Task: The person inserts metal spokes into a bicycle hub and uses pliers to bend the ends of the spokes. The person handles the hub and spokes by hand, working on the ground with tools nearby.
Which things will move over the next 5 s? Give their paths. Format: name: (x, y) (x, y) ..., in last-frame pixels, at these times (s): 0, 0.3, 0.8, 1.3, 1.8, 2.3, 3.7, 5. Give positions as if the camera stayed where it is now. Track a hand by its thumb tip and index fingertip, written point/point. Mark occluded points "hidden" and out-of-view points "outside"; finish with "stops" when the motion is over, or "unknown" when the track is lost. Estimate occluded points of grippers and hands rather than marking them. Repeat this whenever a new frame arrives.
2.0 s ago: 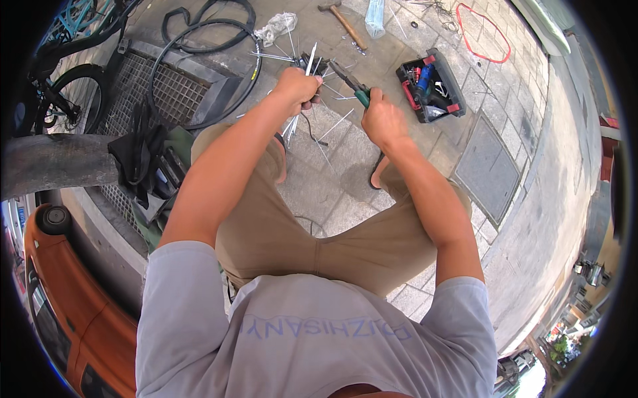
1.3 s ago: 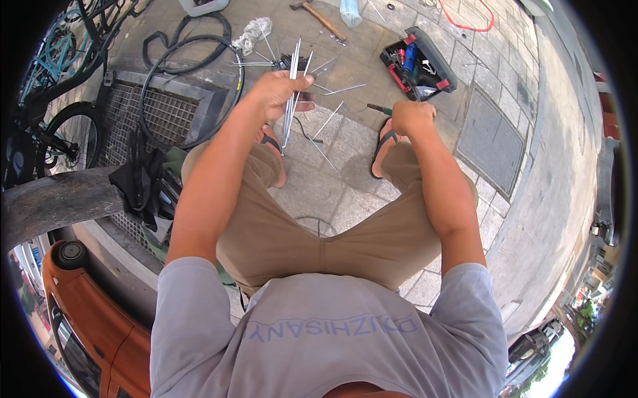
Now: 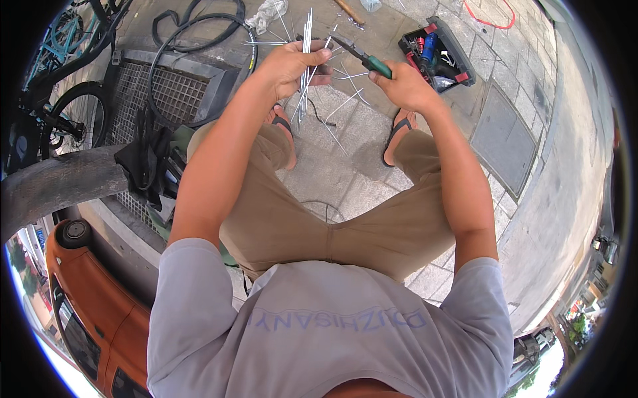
green-handled pliers: (366, 60) (367, 59) (371, 57) (369, 58) (369, 61) (360, 67) (401, 75) (372, 57)
bundle of metal spokes: (305, 62) (306, 62) (306, 63) (306, 62) (304, 65) (300, 68) (311, 71) (316, 71)
left hand: (332, 51)/(327, 47) (331, 51)/(327, 48) (331, 49)/(329, 51) (330, 51)/(327, 52) (329, 54)/(327, 53) (323, 62)/(319, 61) (329, 52)/(328, 59) (334, 51)/(335, 58)
right hand: (372, 74)/(382, 78) (372, 74)/(382, 78) (376, 74)/(384, 79) (376, 74)/(383, 75) (376, 83)/(381, 76) (379, 86)/(380, 74) (413, 95)/(418, 97) (376, 73)/(387, 82)

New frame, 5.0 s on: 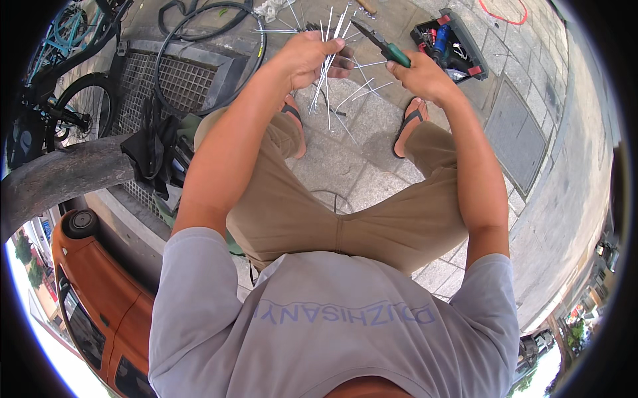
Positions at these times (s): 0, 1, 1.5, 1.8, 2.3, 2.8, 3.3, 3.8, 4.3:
green-handled pliers: (385, 47) (385, 47) (387, 47) (386, 46) (384, 46) (386, 44) (383, 49) (383, 52) (414, 69)
left hand: (346, 40)/(347, 47) (339, 38)/(342, 45) (339, 38)/(343, 45) (341, 39)/(345, 44) (340, 39)/(345, 45) (341, 37)/(343, 44) (338, 43)/(341, 49) (340, 47)/(344, 52) (331, 42)/(332, 45)
right hand: (388, 64)/(399, 73) (390, 65)/(396, 68) (390, 64)/(396, 67) (390, 63)/(400, 71) (391, 65)/(398, 69) (390, 67)/(398, 69) (388, 70)/(390, 65) (397, 71)/(399, 62) (436, 89)/(439, 86)

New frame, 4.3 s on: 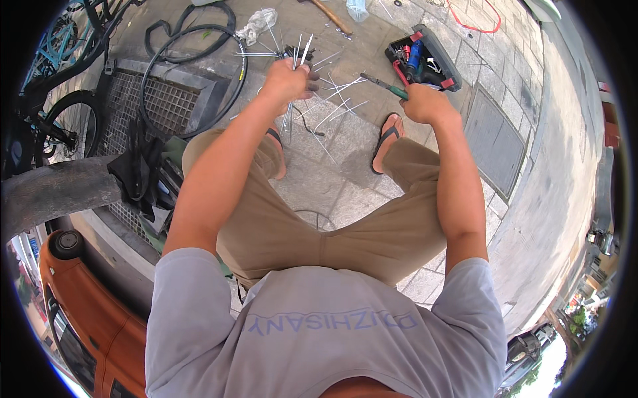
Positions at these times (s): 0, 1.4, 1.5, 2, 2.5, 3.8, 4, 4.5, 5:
green-handled pliers: (388, 87) (364, 66) (365, 67) (366, 68) (364, 67) (362, 69) (357, 70) (355, 75) (356, 84)
bundle of metal spokes: (293, 81) (306, 86) (305, 86) (305, 87) (304, 87) (303, 84) (298, 86) stops
left hand: (308, 65)/(309, 68) (323, 65)/(325, 76) (323, 64)/(325, 74) (322, 65)/(324, 75) (322, 65)/(325, 73) (317, 63)/(319, 73) (317, 64)/(318, 72) (316, 68)/(316, 76) (312, 68)/(315, 73)
right hand: (409, 104)/(412, 102) (368, 83)/(373, 86) (368, 82)/(375, 84) (368, 81)/(382, 89) (367, 83)/(374, 83) (366, 87)/(373, 87) (364, 88)/(369, 83) (368, 92)/(373, 81) (378, 101)/(378, 98)

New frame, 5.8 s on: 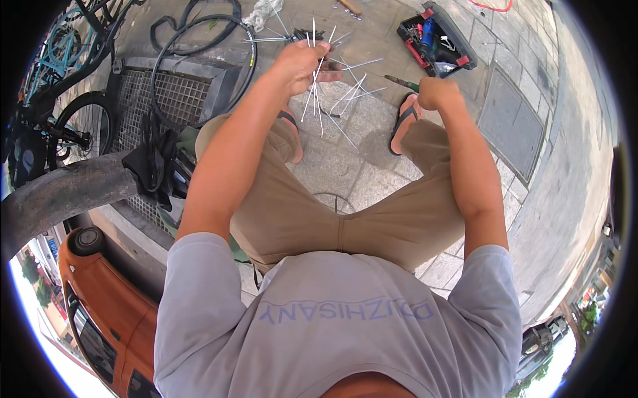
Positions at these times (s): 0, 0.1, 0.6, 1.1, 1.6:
green-handled pliers: (409, 85) (408, 84) (381, 60) (372, 57) (370, 60)
right hand: (426, 101)/(430, 96) (425, 99)/(430, 95) (396, 80)/(398, 79) (379, 72)/(386, 74) (377, 84)/(379, 79)

